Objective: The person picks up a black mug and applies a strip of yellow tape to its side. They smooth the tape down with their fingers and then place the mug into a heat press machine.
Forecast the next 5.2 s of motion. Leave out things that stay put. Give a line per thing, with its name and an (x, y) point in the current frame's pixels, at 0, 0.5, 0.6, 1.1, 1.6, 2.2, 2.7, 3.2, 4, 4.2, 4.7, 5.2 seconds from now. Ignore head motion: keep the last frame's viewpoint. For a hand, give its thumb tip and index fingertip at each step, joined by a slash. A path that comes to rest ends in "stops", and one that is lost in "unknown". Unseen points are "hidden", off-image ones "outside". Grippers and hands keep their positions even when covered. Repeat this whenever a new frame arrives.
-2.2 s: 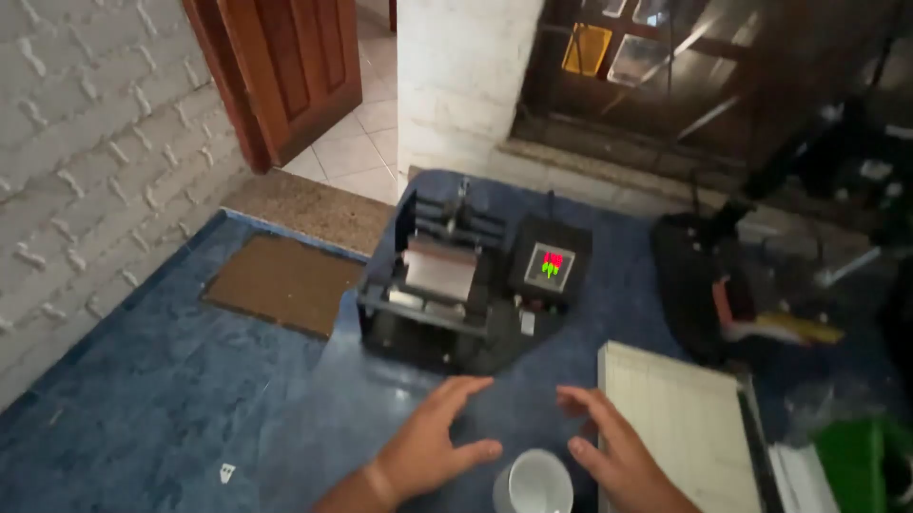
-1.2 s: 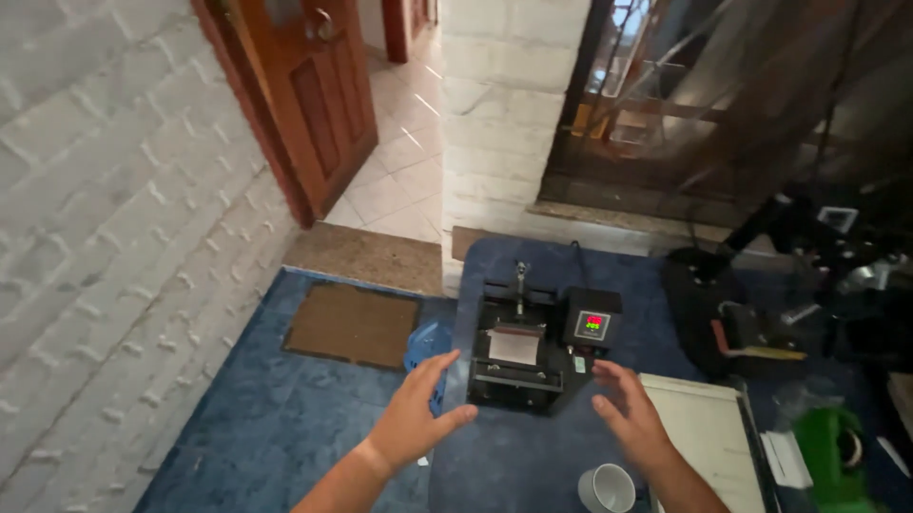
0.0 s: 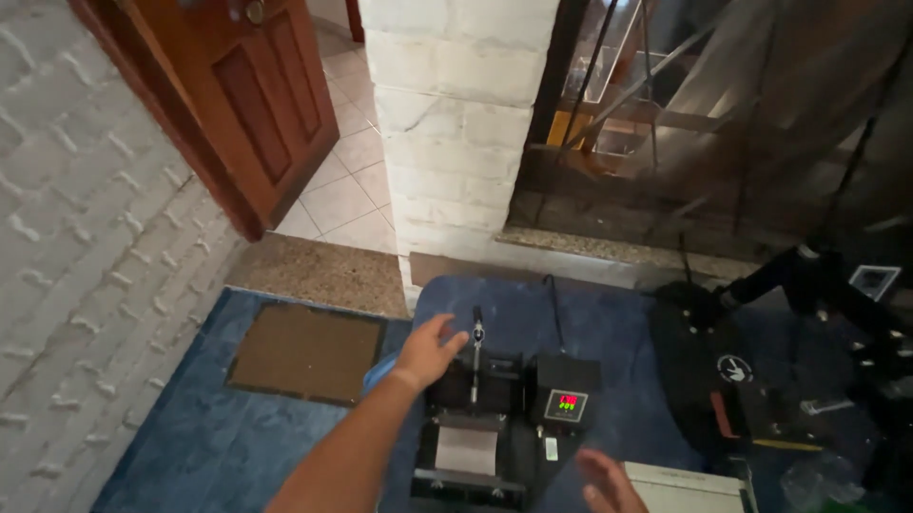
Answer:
mug press lever with black handle: (478, 322) (473, 317) (476, 304) (482, 295) (472, 359) (472, 369) (482, 310) (484, 291) (474, 303) (472, 316) (474, 319) (471, 326)
left hand: (464, 335)/(453, 318) (485, 309)/(472, 306) (479, 300)/(469, 296) (489, 301)/(486, 293) (473, 369)/(481, 349) (466, 383)/(482, 362) (485, 317)/(470, 310) (482, 323)/(489, 294) (474, 318)/(480, 312) (474, 319)/(478, 317) (476, 321)/(478, 319) (455, 398)/(451, 380)

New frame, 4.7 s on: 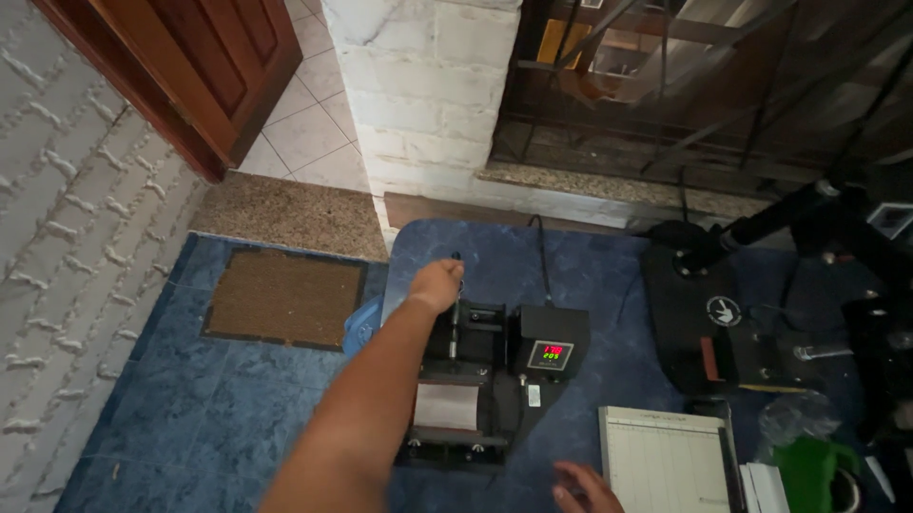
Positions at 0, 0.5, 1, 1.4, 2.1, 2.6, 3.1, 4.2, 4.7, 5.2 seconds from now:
left hand: (459, 268)/(461, 265) (436, 352)/(433, 333) (402, 498)/(400, 460) outside/(416, 512) outside outside outside outside outside outside
right hand: (553, 479)/(554, 462) (546, 491)/(542, 469) (558, 507)/(551, 478) outside/(574, 479) outside outside outside outside outside outside

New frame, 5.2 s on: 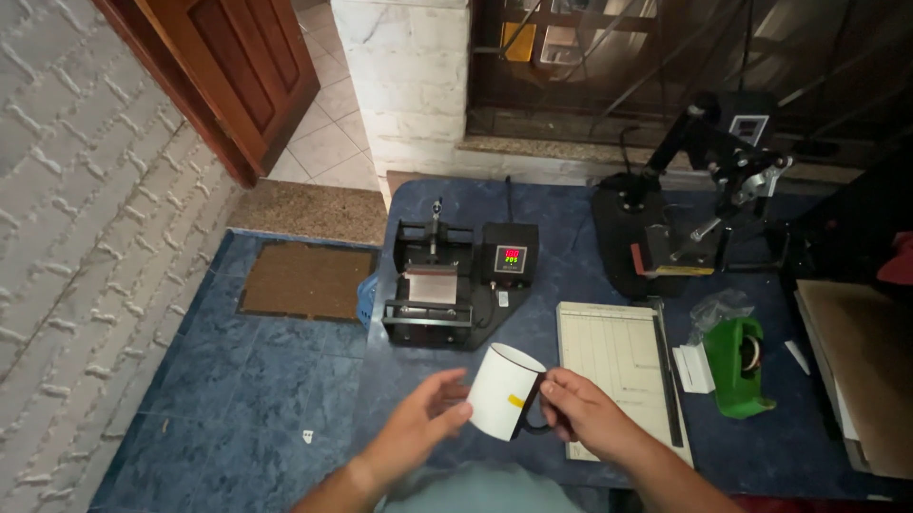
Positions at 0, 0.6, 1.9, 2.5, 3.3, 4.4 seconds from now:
black mug wrapped in white paper: (505, 392) (490, 394) (469, 397) (468, 407) (481, 403) (477, 411)
left hand: (468, 407)/(466, 373) (505, 444)/(454, 344) (461, 425)/(478, 381) (447, 409)/(473, 380) (452, 407)/(464, 383) (471, 419)/(458, 389)
right hand: (542, 382)/(550, 404) (524, 382)/(531, 408) (491, 473)/(501, 351) (480, 474)/(500, 355) (520, 374)/(513, 398) (489, 427)/(486, 402)

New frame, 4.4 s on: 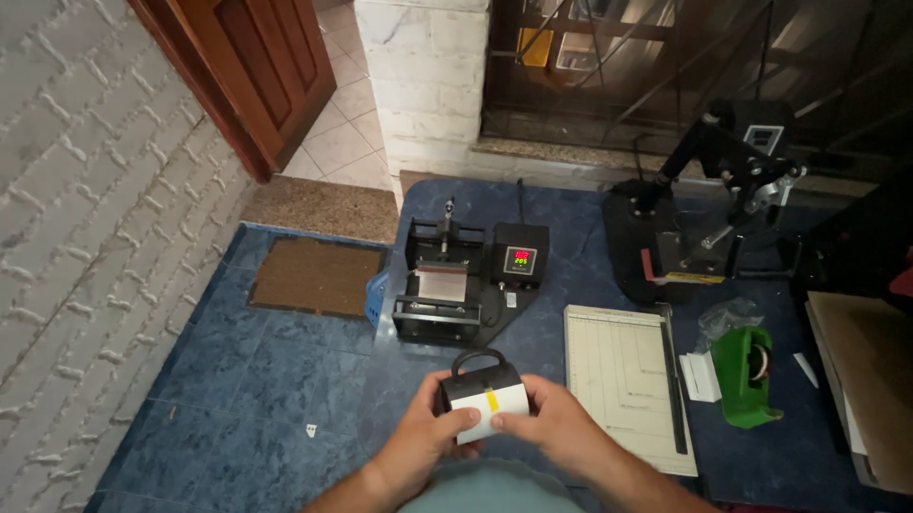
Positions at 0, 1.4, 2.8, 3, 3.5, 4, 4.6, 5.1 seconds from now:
black mug wrapped in white paper: (485, 400) (492, 389) (509, 384) (534, 383) (590, 368) (650, 364) (667, 364) (673, 359)
left hand: (478, 409)/(466, 381) (486, 423)/(474, 366) (506, 414)/(489, 362) (527, 413)/(513, 358) (588, 394)/(571, 346) (646, 389)/(631, 341) (666, 386)/(645, 342) (678, 382)/(652, 337)
right hand: (495, 419)/(493, 396) (507, 422)/(505, 398) (529, 420)/(533, 404) (552, 416)/(555, 404) (659, 418)/(666, 407) (785, 408)/(773, 411) (738, 401)/(736, 406) (761, 416)/(760, 427)

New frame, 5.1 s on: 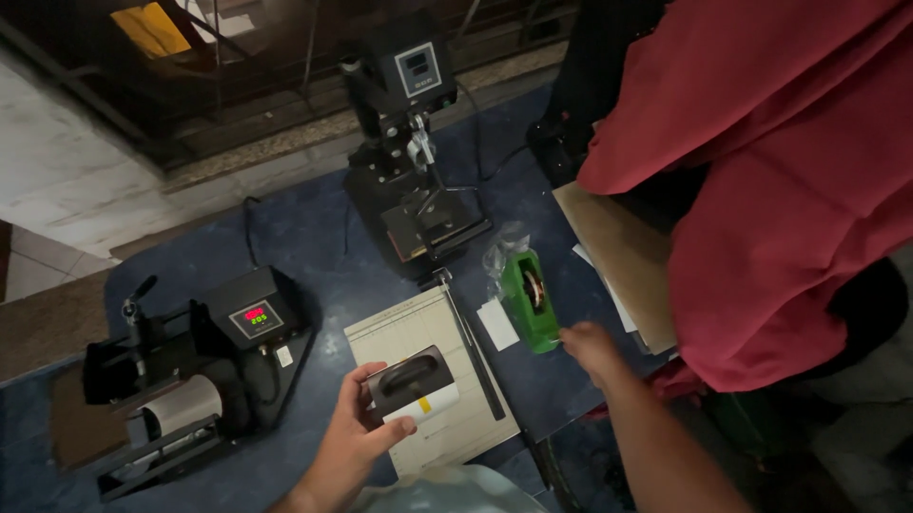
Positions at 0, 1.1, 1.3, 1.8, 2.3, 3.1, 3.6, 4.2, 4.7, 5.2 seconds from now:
black mug wrapped in white paper: (409, 390) (390, 398) (386, 396) (359, 400) (323, 416) (306, 425) (305, 426) (316, 422) (313, 429) (314, 430)
strip of yellow tape: (559, 336) (547, 357) (536, 355) (410, 373) (310, 393) hidden hidden hidden hidden hidden
left hand: (413, 423)/(387, 370) (392, 432)/(364, 381) (391, 430)/(363, 380) (361, 434)/(331, 386) (333, 443)/(305, 396) (321, 451)/(297, 404) (325, 451)/(295, 406) stops
right hand: (563, 332)/(566, 342) (546, 359)/(546, 358) (537, 362)/(534, 356) (419, 373)/(411, 375) (345, 419)/(310, 391) (329, 428)/(268, 365) (331, 430)/(271, 366) (352, 407)/(300, 346) (336, 444)/(270, 399) (342, 426)/(286, 365)

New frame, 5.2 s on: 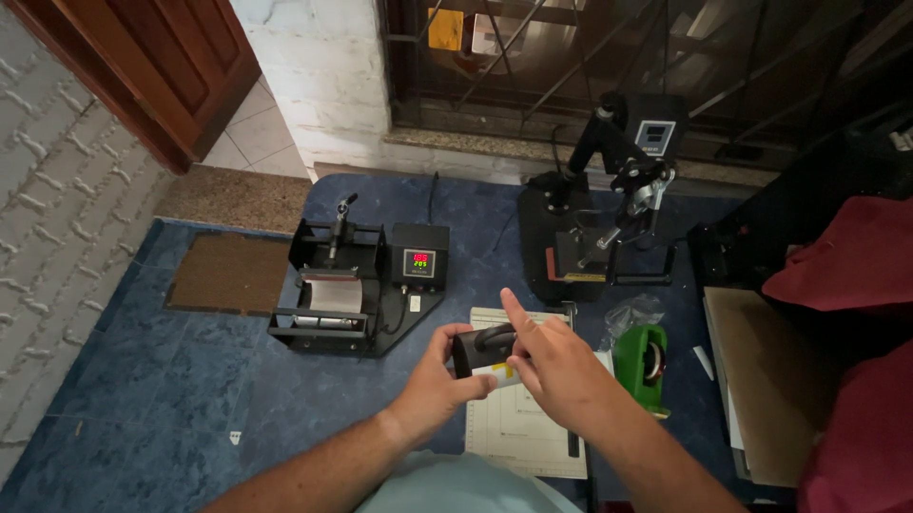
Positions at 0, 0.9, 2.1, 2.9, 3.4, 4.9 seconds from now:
left hand: (493, 380)/(474, 336) (493, 380)/(475, 336) (503, 385)/(478, 343) (478, 396)/(458, 341) (474, 407)/(459, 348) (477, 410)/(463, 350)
right hand: (511, 364)/(505, 294) (512, 365)/(515, 294) (501, 366)/(548, 294) (549, 373)/(572, 330) (688, 400)/(690, 404) (673, 422)/(667, 430)

